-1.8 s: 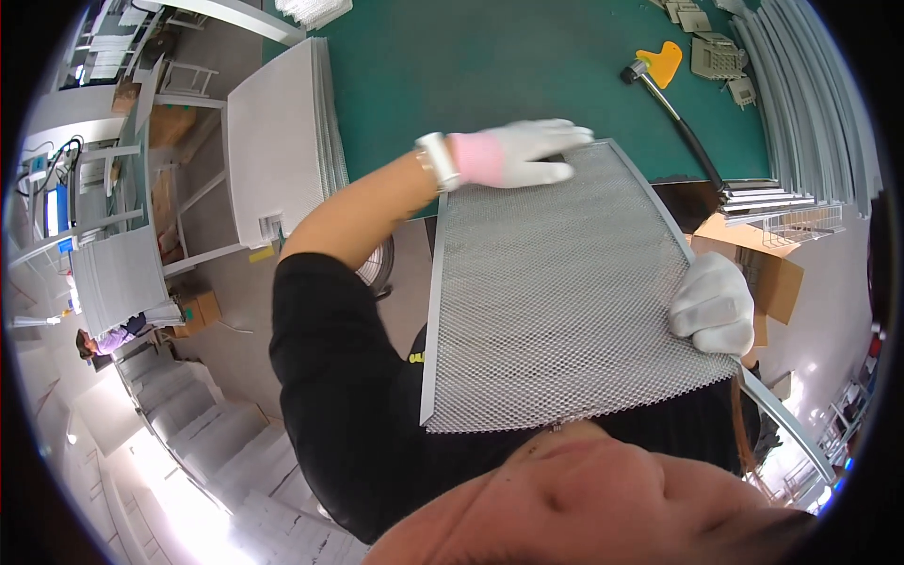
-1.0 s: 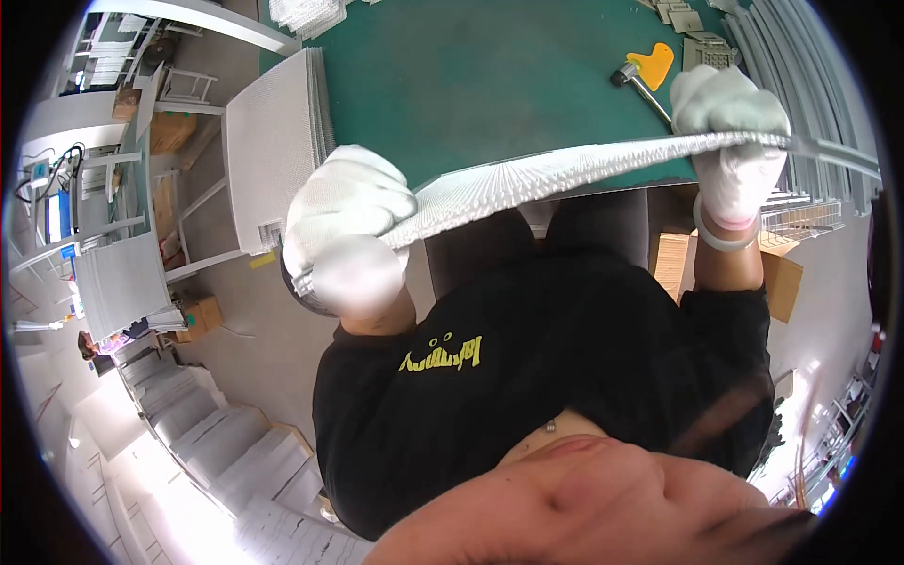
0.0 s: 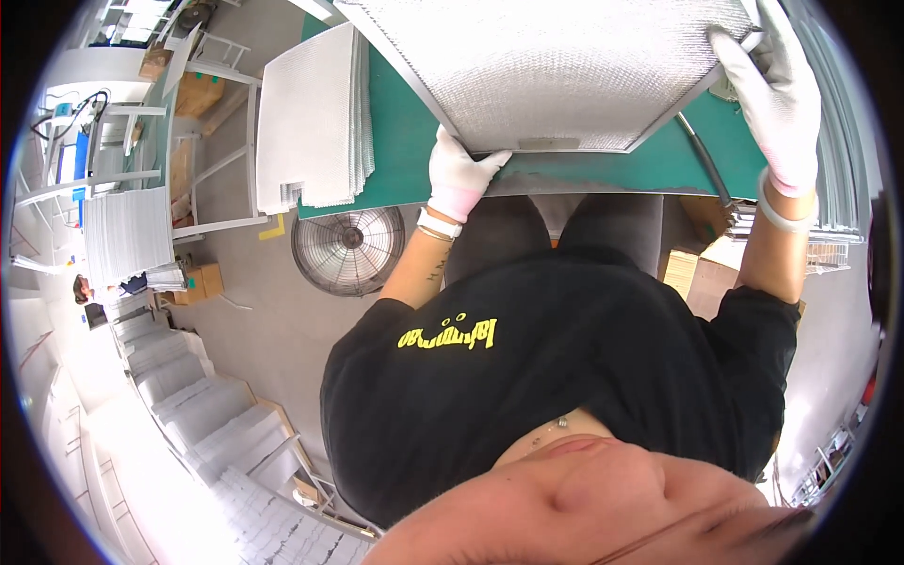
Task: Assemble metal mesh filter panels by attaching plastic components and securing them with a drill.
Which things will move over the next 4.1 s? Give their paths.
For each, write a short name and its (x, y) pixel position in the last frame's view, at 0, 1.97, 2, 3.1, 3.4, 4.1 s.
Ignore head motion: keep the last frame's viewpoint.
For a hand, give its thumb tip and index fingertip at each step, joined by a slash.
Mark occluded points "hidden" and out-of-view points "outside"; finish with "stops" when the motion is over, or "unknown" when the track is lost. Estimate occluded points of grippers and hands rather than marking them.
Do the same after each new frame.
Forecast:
metal mesh filter panel with aluminum frame: (551, 68) (559, 87) (560, 89) (514, 85) (530, 89) (500, 56)
hammer with black handle: (698, 148) (698, 148) (698, 148) (698, 148) (698, 148) (731, 125)
left hand: (508, 152)/(455, 119) (420, 67)/(413, 59) (416, 62)/(405, 50) (383, 37)/(355, 22) (419, 42)/(370, 11) (657, 91)/(693, 78)
right hand: (712, 36)/outside (730, 69)/(683, 18) (728, 73)/(679, 21) (602, 42)/(529, 0) (617, 51)/(546, 3) (731, 164)/(731, 151)

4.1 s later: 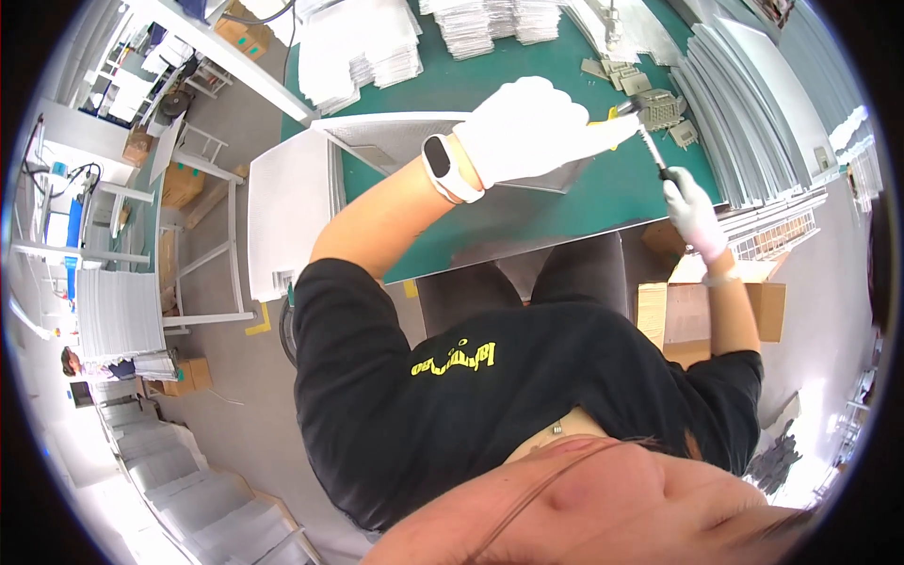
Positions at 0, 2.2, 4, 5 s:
metal mesh filter panel with aluminum frame: (452, 144) (453, 134) (466, 215) (582, 272)
hammer with black handle: (655, 153) (630, 176) stops
cordless drill with gray feeder attachment: hidden (580, 50) (580, 91) (589, 138)
left hand: (580, 144)/(607, 124) (607, 124)/(594, 132) (456, 277)/(446, 264) (562, 260)/(559, 242)

